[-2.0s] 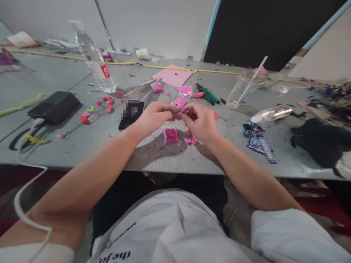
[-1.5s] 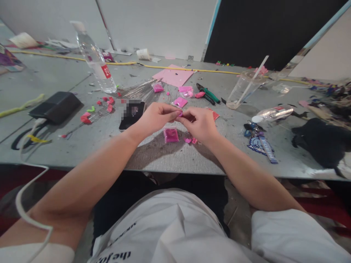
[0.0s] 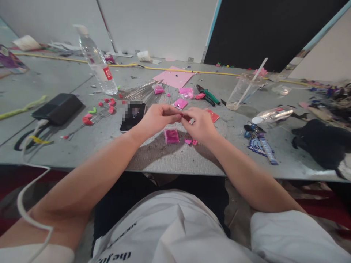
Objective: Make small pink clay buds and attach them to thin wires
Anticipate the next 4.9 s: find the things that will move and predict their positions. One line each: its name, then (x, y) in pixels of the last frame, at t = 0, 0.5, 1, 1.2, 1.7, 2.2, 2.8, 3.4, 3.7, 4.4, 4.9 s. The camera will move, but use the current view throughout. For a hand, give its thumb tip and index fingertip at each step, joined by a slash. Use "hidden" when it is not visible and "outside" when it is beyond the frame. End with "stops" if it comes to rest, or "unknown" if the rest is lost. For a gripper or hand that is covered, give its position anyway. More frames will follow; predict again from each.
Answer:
magenta clay lump: (181, 115) (179, 114) (179, 115) (182, 112) (182, 115) hidden hidden hidden hidden (176, 122) (183, 123)
wire with pink and red clay buds: (191, 142) (191, 142) (191, 142) (191, 142) (191, 142) (191, 142) (191, 142) (191, 142) (191, 142) (199, 130) (200, 129)
left hand: (184, 118)/(183, 114) (183, 116)/(185, 112) (182, 117)/(181, 113) (181, 114)/(181, 113) (185, 116)/(179, 114) (192, 142)/(184, 134) (186, 134)/(184, 135) (188, 120)/(186, 121) (173, 134)/(174, 137) (183, 129)/(178, 126) (186, 128)/(186, 127)
right hand: (182, 119)/(178, 120) (182, 114)/(181, 113) (177, 118)/(180, 120) (181, 116)/(179, 112) (182, 117)/(180, 117) (194, 124)/(194, 123) (191, 131)/(191, 127) (184, 125)/(186, 118) (186, 129)/(191, 129) (196, 141)/(188, 120) (186, 126)/(182, 124)

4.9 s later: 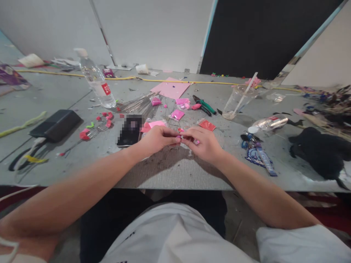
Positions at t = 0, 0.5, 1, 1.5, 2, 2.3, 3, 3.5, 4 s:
magenta clay lump: (179, 137) (169, 144) (165, 145) (161, 146) (159, 139) (158, 135) (156, 135) stops
left hand: (183, 142)/(183, 140) (172, 142)/(170, 145) (167, 158)/(175, 159) (166, 147)/(168, 147) (162, 133)/(162, 136) (160, 132)/(161, 133) (158, 128)/(158, 134) (159, 129)/(155, 137) (160, 131)/(159, 137)
right hand: (183, 140)/(178, 137) (174, 143)/(170, 148) (179, 141)/(178, 147) (168, 148)/(168, 150) (169, 138)/(160, 136) (160, 155)/(163, 158) (160, 153)/(164, 156) (165, 153)/(163, 150) (165, 150)/(165, 150)

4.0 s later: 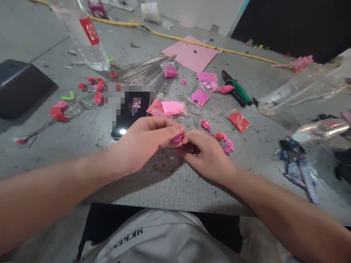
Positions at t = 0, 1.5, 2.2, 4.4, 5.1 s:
magenta clay lump: (177, 138) (185, 145) (188, 145) (170, 137) (170, 137)
left hand: (185, 127)/(182, 138) (192, 140)/(193, 142) (195, 148)/(190, 147) (137, 115)/(125, 102) (187, 153)/(187, 154)
right hand: (181, 150)/(182, 151) (188, 147)/(192, 146) (194, 147)/(195, 153) (192, 146)/(189, 149) (191, 144)/(188, 144)

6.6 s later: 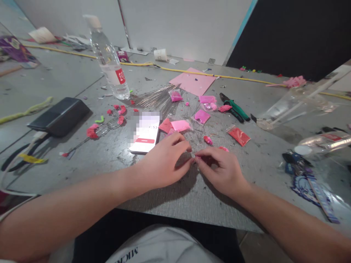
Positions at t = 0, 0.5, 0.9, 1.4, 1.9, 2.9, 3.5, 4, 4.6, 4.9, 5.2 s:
small pink clay bud: hidden (197, 159) (196, 160) (196, 163) (196, 160) (196, 156) (195, 159) (194, 162) (197, 168) (195, 167) (199, 164)
left hand: (190, 160)/(189, 156) (197, 163)/(196, 166) (197, 166)/(194, 171) (195, 162)/(188, 166) (198, 161)/(191, 168) (194, 157)/(190, 162) (196, 161)/(191, 167) (196, 164)/(194, 171) (194, 170)/(189, 176) (192, 170)/(188, 176) (194, 166)/(192, 173)
right hand: (197, 158)/(195, 159) (198, 160)/(196, 164) (201, 165)/(202, 171) (195, 163)/(197, 165) (198, 161)/(193, 162) (200, 157)/(199, 156) (196, 165)/(200, 166) (196, 168)/(192, 166) (193, 173)/(195, 170) (192, 173)/(197, 166) (198, 166)/(203, 169)

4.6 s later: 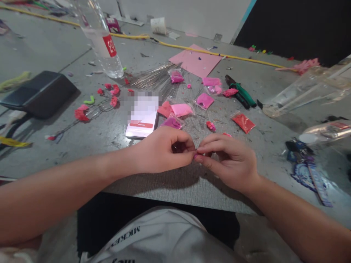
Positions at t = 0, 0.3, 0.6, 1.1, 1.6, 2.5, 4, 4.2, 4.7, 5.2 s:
small pink clay bud: (199, 154) (197, 152) (202, 150) (218, 139) (213, 140) (210, 155) (211, 158) (211, 155) (210, 150) (209, 150)
left hand: (195, 156)/(190, 162) (193, 156)/(189, 162) (196, 152)/(193, 159) (183, 155)/(185, 154) (185, 152)/(187, 157) (210, 154)/(215, 156) (213, 161)/(218, 162) (212, 161)/(219, 157) (210, 154)/(213, 155) (209, 156)/(216, 155)
right hand: (195, 159)/(197, 156) (193, 159)/(199, 152) (201, 152)/(205, 155) (214, 138)/(213, 148) (210, 137)/(209, 153) (205, 156)/(204, 165) (207, 161)/(204, 168) (208, 157)/(206, 165) (210, 151)/(207, 161) (208, 152)/(204, 161)

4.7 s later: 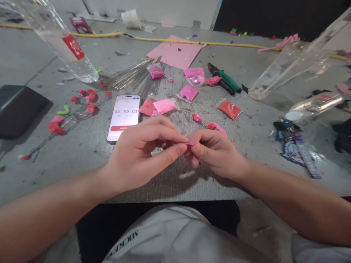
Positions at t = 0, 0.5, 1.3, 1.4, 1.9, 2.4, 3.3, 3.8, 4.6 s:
small pink clay bud: (190, 144) (189, 145) (186, 137) (185, 138) (181, 140) hidden hidden hidden hidden
left hand: (189, 149)/(192, 149) (190, 150)/(196, 148) (186, 141)/(186, 146) (185, 140)/(185, 145) (180, 143)/(180, 146) (180, 146)/(177, 151) (183, 148)/(183, 150) (184, 147)/(169, 161) (183, 148)/(180, 149)
right hand: (189, 146)/(191, 155) (187, 147)/(189, 157) (186, 141)/(180, 136) (185, 141)/(180, 136) (185, 144)/(178, 143) (191, 134)/(195, 136) (187, 134)/(182, 136) (183, 141)/(187, 141) (189, 127)/(190, 126)

